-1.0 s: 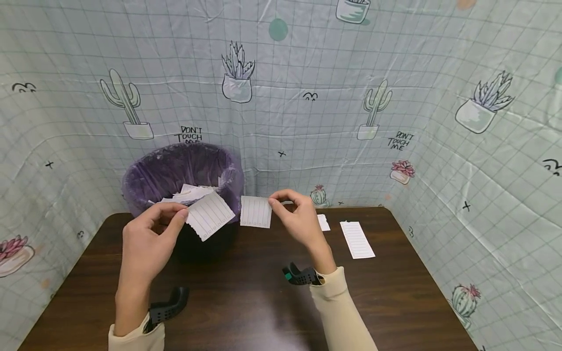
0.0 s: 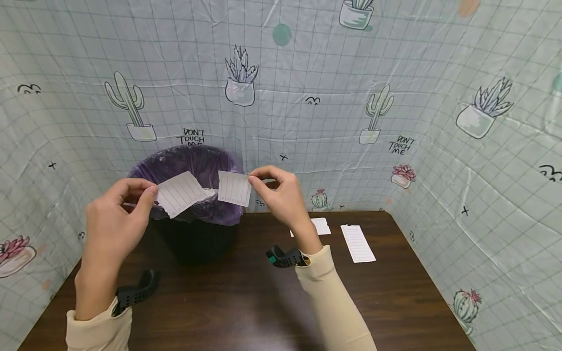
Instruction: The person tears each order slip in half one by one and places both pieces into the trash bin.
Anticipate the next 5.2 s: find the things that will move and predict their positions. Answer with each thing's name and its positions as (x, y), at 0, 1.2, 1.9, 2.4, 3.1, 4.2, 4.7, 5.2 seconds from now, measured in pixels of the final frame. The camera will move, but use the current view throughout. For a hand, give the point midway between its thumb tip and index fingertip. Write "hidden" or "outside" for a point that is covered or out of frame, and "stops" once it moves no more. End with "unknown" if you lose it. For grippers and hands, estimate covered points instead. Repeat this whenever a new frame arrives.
torn half of lined paper slip: (180, 194) (172, 184) (169, 183) (170, 182) (172, 181) hidden hidden hidden
torn half of lined paper slip: (234, 188) (215, 173) (207, 176) (210, 174) (210, 170) hidden hidden hidden
left hand: (159, 187) (156, 174) (153, 173) (154, 173) (157, 173) (187, 198) (224, 224) (239, 237)
right hand: (252, 178) (233, 162) (224, 167) (226, 166) (228, 166) (244, 179) (285, 199) (304, 218)

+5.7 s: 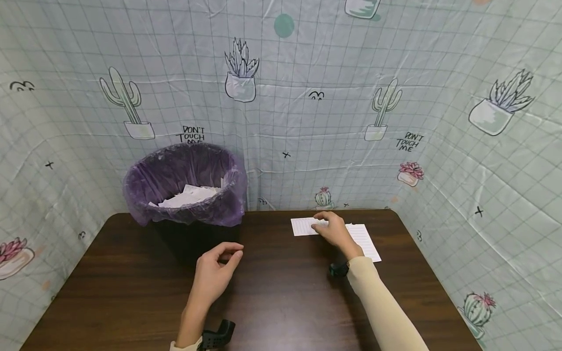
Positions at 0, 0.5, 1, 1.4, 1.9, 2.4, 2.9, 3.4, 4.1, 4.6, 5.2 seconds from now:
white lined order slip: (312, 226) (312, 226) (310, 226) (309, 232) (303, 242) (296, 257) (283, 269) (279, 273) (270, 277) (266, 284) (267, 286)
left hand: (246, 248) (256, 257) (261, 255) (263, 258) (270, 263) (280, 267) (274, 265) (269, 264) (266, 260) (268, 265) (267, 268)
right hand: (316, 220) (320, 217) (321, 216) (320, 223) (315, 236) (304, 245) (295, 253) (289, 259) (278, 261) (270, 266) (270, 268)

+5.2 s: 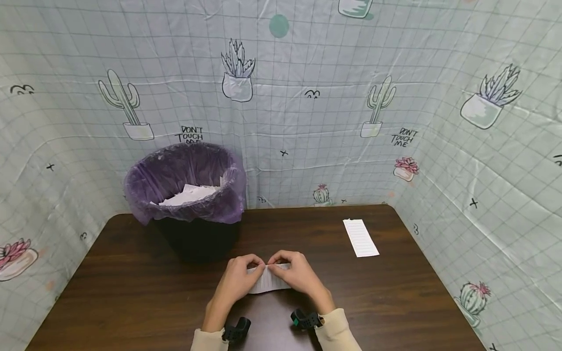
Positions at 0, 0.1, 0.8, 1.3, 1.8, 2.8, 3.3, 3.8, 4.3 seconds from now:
left hand: (267, 264) (267, 264) (268, 267) (268, 268) (266, 270) (266, 270) (264, 267) (261, 263) (252, 263)
right hand: (270, 264) (270, 264) (271, 267) (271, 267) (270, 269) (270, 269) (276, 261) (284, 258) (291, 254)

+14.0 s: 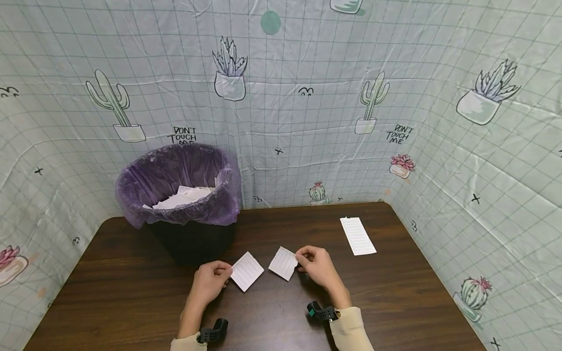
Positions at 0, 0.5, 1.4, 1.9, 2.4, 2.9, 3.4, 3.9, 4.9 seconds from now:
torn half of lined paper slip: (247, 271) (246, 273) (247, 276) (245, 270) (239, 264) (230, 257) (228, 248) (218, 236) (201, 217)
torn half of lined paper slip: (284, 263) (284, 265) (281, 268) (285, 263) (284, 256) (281, 245) (276, 232) (274, 226) (262, 208)
left hand: (234, 268) (235, 267) (237, 265) (236, 259) (229, 253) (220, 245) (216, 236) (206, 224) (186, 208)
right hand: (298, 256) (297, 256) (293, 257) (297, 252) (296, 245) (293, 234) (289, 221) (288, 215) (278, 197)

